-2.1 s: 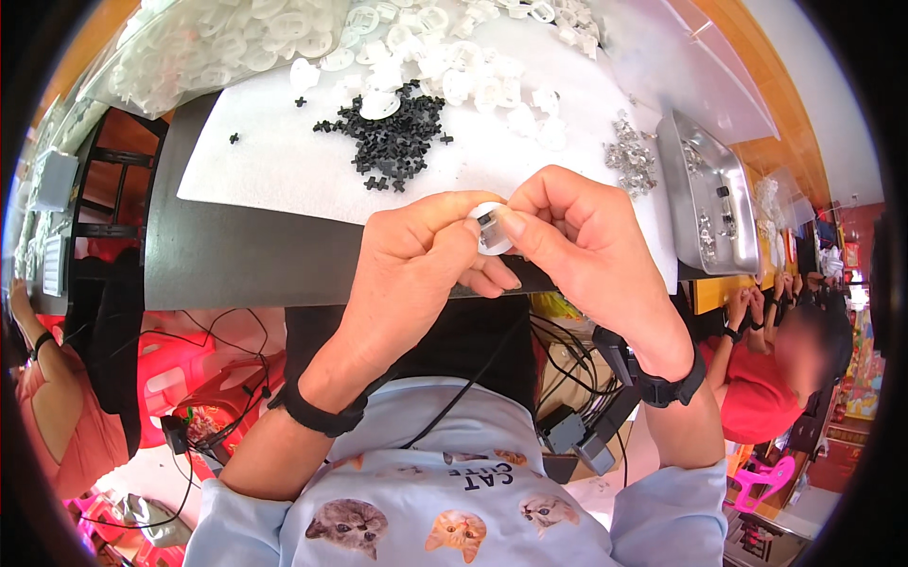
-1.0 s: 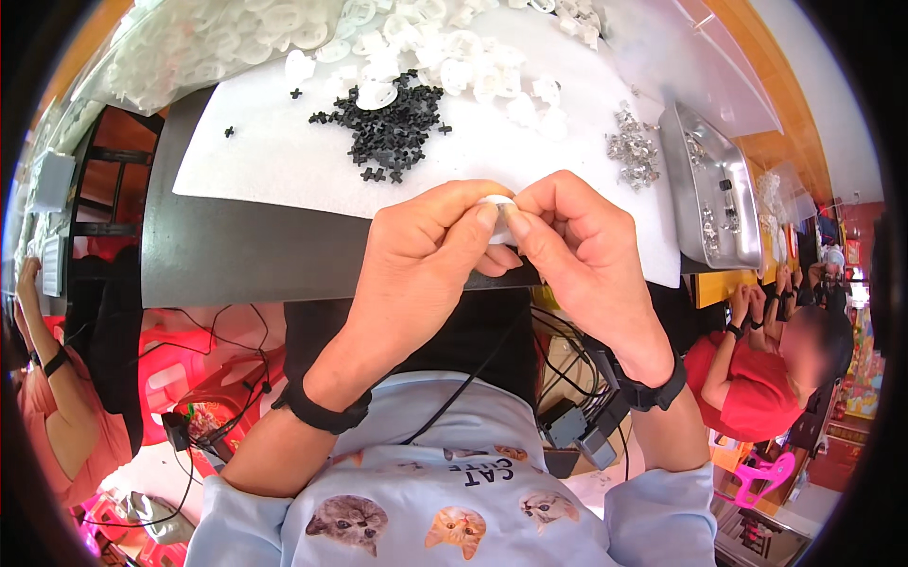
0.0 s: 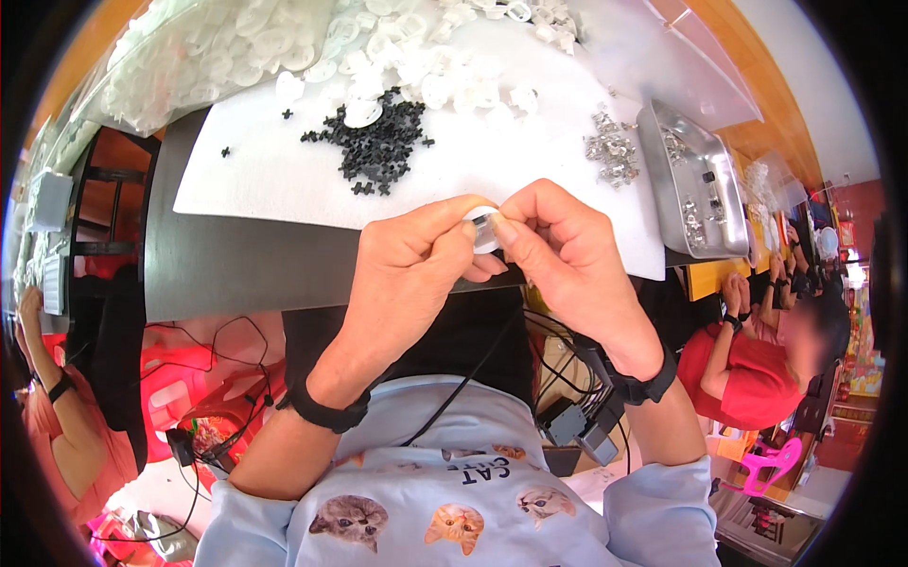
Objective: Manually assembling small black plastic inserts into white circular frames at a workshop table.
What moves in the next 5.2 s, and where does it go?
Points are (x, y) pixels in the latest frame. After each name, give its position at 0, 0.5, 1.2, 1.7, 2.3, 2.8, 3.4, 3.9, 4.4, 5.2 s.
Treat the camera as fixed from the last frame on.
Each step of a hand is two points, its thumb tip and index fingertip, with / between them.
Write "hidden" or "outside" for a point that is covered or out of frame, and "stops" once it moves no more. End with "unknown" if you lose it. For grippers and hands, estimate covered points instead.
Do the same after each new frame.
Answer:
white circular plastic frame: (499, 115) (499, 115) (499, 115) (506, 121) (514, 129) (498, 173) (482, 214) (486, 226) (466, 229) (469, 229)
left hand: (468, 224)/(496, 211) (485, 223)/(480, 185) (491, 237)/(501, 229) (512, 257)/(478, 289) (502, 251)/(504, 245) (466, 213)/(473, 176) (458, 213)/(484, 187) (475, 227)/(494, 206) (452, 224)/(476, 210) (456, 223)/(481, 210)
right hand: (500, 225)/(503, 238) (519, 223)/(527, 235) (543, 80)/(541, 72) (456, 140)/(452, 137) (523, 125)/(520, 111) (508, 166)/(514, 178) (502, 202)/(498, 207) (541, 122)/(540, 114) (619, 136)/(616, 138) (610, 147)/(598, 125)

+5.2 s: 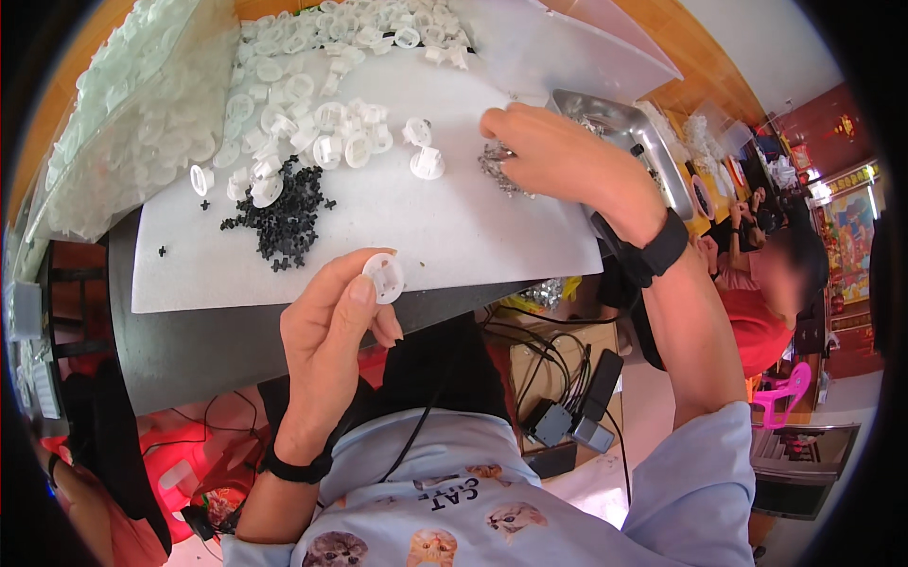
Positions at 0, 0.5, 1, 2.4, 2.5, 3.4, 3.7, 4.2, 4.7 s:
white circular plastic frame: (382, 278) (380, 276) (379, 275) (375, 272) (370, 272) (370, 266) stops
small silver metal clip: hidden hidden hidden (377, 274) (373, 275) (378, 270) (399, 256) (426, 240) (421, 239)
right hand: (517, 152)/(500, 133) (465, 143)/(454, 128) (550, 189)/(554, 188) (402, 272)/(405, 271) (398, 265)/(398, 266) (399, 272)/(408, 275) (456, 237)/(459, 238) (427, 229)/(442, 228) (437, 238)/(445, 229)

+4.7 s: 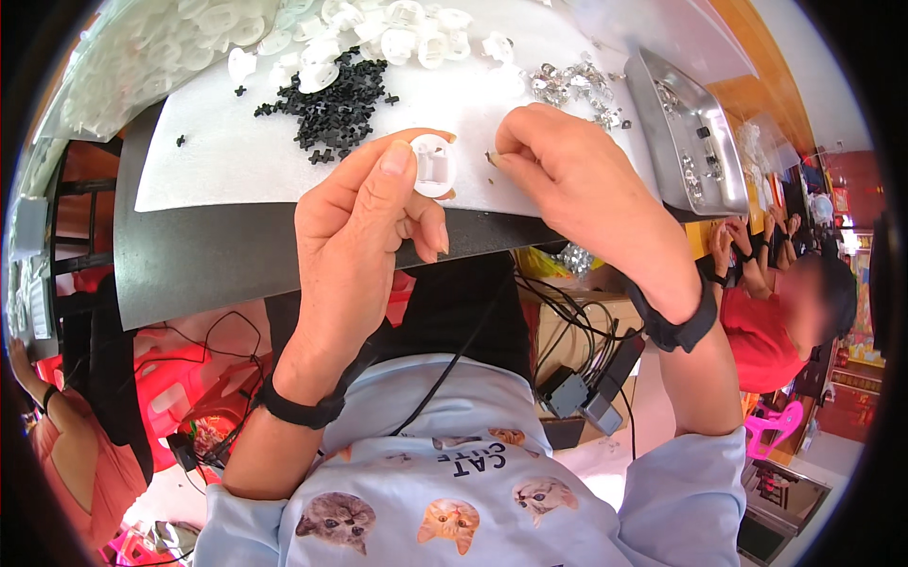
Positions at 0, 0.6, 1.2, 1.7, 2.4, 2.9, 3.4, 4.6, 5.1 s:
white circular plastic frame: (431, 164) (436, 166) (434, 170) (435, 169) (437, 169) (430, 161) (431, 166) (396, 155) (251, 154)
small silver metal clip: (491, 159) (452, 174) (435, 174) (434, 170) (434, 169) (431, 164) hidden (396, 156) (251, 157)
left hand: (394, 143)/(445, 141) (401, 142)/(448, 146) (407, 146)/(448, 147) (408, 144)/(450, 148) (405, 153)/(446, 142) (414, 177)/(432, 136) unknown
right hand: (510, 161)/(519, 154) (476, 176)/(479, 180) (461, 183)/(457, 185) (463, 187)/(463, 183) (485, 202)/(453, 174) (453, 183)/(446, 179) (451, 192)/(449, 195) (467, 95)/(460, 88) (458, 93)/(423, 94)

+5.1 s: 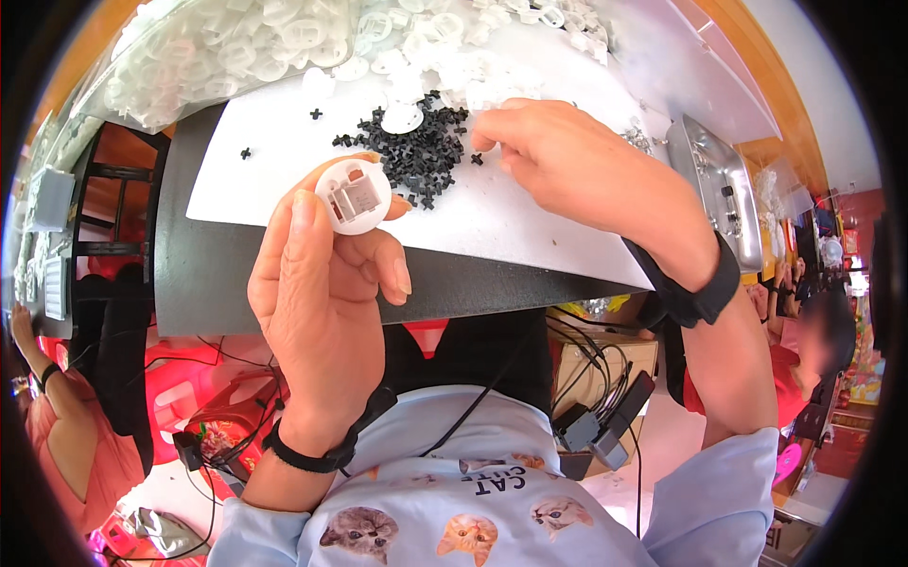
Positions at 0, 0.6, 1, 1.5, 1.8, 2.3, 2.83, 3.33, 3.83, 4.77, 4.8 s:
white circular plastic frame: (353, 196) (396, 206) (432, 222) (458, 218) (470, 217) (493, 225) (506, 250) (503, 251) (505, 259) (515, 264) (515, 264)
small silver metal clip: (353, 198) (397, 209) (432, 225) (458, 219) (467, 218) (492, 226) (506, 251) (501, 254) (505, 262) (515, 268) (515, 268)
small black cross-shaped insert: (477, 159) (478, 163) (491, 172) (513, 198) (523, 205) (545, 221) (513, 242) (509, 248) (505, 253) (514, 261) (512, 263)
left hand: (289, 197)/(355, 158) (335, 201)/(398, 167) (375, 210)/(436, 189) (408, 203)/(460, 192) (432, 199)/(479, 201) (456, 194)/(500, 233) (467, 200)/(502, 263) (465, 196)/(490, 273) (472, 202)/(502, 263) (493, 258)/(526, 246) (493, 262)/(526, 247)
right hand: (530, 154)/(497, 149) (499, 166)/(503, 160) (504, 168)/(509, 163) (528, 196)/(526, 190) (525, 191)/(527, 188) (556, 200)/(544, 210) (518, 233)/(516, 234) (512, 235)/(513, 231) (511, 243)/(514, 216) (530, 255)/(543, 282) (531, 256)/(546, 281)

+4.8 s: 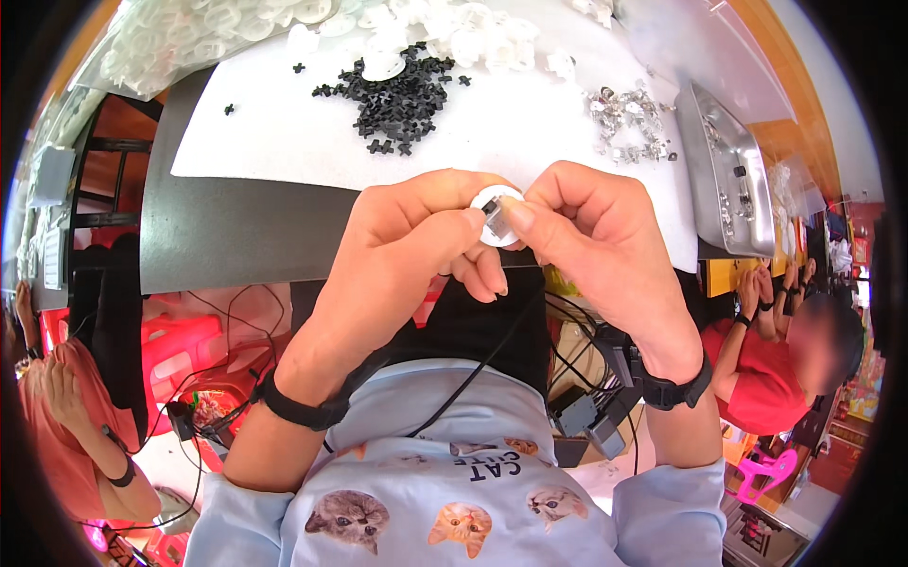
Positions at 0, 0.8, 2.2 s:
small black cross-shaped insert: (490, 207) (496, 209) (507, 216)
left hand: (472, 211)/(513, 199) (483, 210)/(521, 201) (489, 222)/(523, 209)
right hand: (515, 206)/(533, 237) (518, 220)/(538, 251) (526, 231)/(550, 258)

